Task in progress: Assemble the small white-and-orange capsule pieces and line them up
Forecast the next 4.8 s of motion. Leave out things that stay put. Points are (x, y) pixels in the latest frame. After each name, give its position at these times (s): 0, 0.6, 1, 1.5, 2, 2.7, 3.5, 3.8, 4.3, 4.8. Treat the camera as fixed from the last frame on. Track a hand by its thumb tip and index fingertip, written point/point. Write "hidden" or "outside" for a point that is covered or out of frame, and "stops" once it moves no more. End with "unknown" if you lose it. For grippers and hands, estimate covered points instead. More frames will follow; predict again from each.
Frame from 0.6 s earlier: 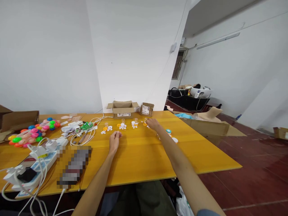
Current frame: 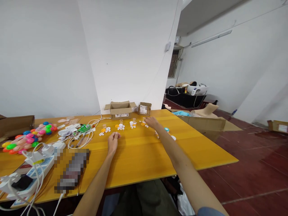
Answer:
small white-and-orange capsule: hidden hidden (162, 129) (150, 130) (126, 137) stops
left hand: (118, 131)/(119, 136) (119, 131)/(119, 135) (119, 130)/(119, 136) (124, 134)/(123, 137) (126, 141)/(126, 137) (129, 139)/(127, 135) (127, 136)/(128, 138) stops
right hand: (146, 121)/(144, 122) (153, 129)/(155, 131) (159, 128)/(162, 133) (146, 131)/(150, 133) (122, 141)/(125, 142) (126, 143)/(126, 139) stops

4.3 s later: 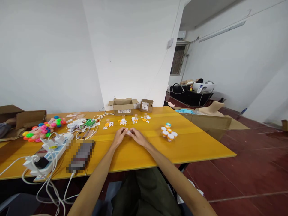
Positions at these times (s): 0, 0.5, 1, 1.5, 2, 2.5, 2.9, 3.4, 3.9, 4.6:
left hand: (128, 129)/(128, 132) (129, 128)/(128, 133) (128, 128)/(128, 133) (128, 128)/(128, 133) (128, 127)/(126, 134) (128, 127)/(126, 134) (128, 127)/(126, 134) (128, 127)/(125, 134) (125, 125)/(123, 133) (124, 125)/(122, 132)
right hand: (127, 134)/(128, 133) (127, 135)/(128, 132) (127, 135)/(128, 132) (127, 135)/(128, 132) (127, 135)/(127, 132) (127, 134)/(128, 132) (126, 135)/(128, 133) (127, 133)/(128, 135) (129, 131)/(129, 129) (132, 130)/(133, 125)

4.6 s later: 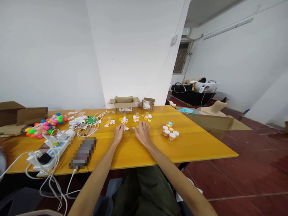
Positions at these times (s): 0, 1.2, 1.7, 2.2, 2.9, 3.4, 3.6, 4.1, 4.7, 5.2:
small white-and-orange capsule: (126, 128) (129, 130) stops
left hand: (125, 123)/(123, 130) (131, 127)/(130, 132) (131, 133)/(130, 129) (130, 133)/(131, 128) (130, 132)/(130, 129) (133, 133)/(132, 131) (134, 134)/(133, 133) (129, 129)/(132, 128) stops
right hand: (133, 128)/(134, 124) (130, 131)/(127, 133) (134, 127)/(132, 128) (136, 126)/(135, 125) (136, 125)/(135, 127) (133, 127)/(132, 129) (131, 128)/(131, 130) stops

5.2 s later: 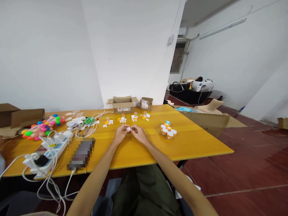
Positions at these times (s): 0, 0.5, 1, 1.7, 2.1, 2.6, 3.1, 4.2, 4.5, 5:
right hand: (130, 131)/(128, 131) (129, 129)/(127, 131) (129, 127)/(129, 133) (129, 127)/(131, 134) (130, 127)/(131, 134) (130, 128)/(131, 134) (130, 128)/(131, 133) (131, 127)/(131, 130) (135, 124)/(133, 127) (133, 125)/(132, 127)

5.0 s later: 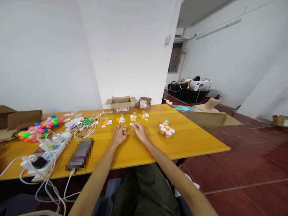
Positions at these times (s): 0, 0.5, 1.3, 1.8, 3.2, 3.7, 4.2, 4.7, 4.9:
right hand: (132, 125)/(131, 127) (130, 126)/(128, 127) (128, 129)/(126, 129) (128, 128)/(126, 130) (131, 125)/(131, 130) (132, 131)/(131, 132) (130, 131)/(129, 132) (130, 133)/(130, 133) (130, 134)/(130, 133)

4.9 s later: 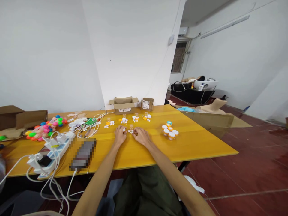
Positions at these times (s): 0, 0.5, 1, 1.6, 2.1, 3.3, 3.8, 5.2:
left hand: (125, 132)/(127, 130) (122, 133)/(124, 131) (121, 133)/(122, 131) (121, 133)/(122, 130) (121, 133)/(122, 130) (121, 135)/(121, 130) (127, 131)/(127, 129) (131, 131)/(130, 131)
right hand: (132, 134)/(132, 134) (131, 134)/(131, 126) (125, 133)/(125, 129) (127, 131)/(126, 128) (128, 133)/(127, 133) (132, 134)/(128, 132) (130, 135)/(125, 131) (130, 137)/(129, 135)

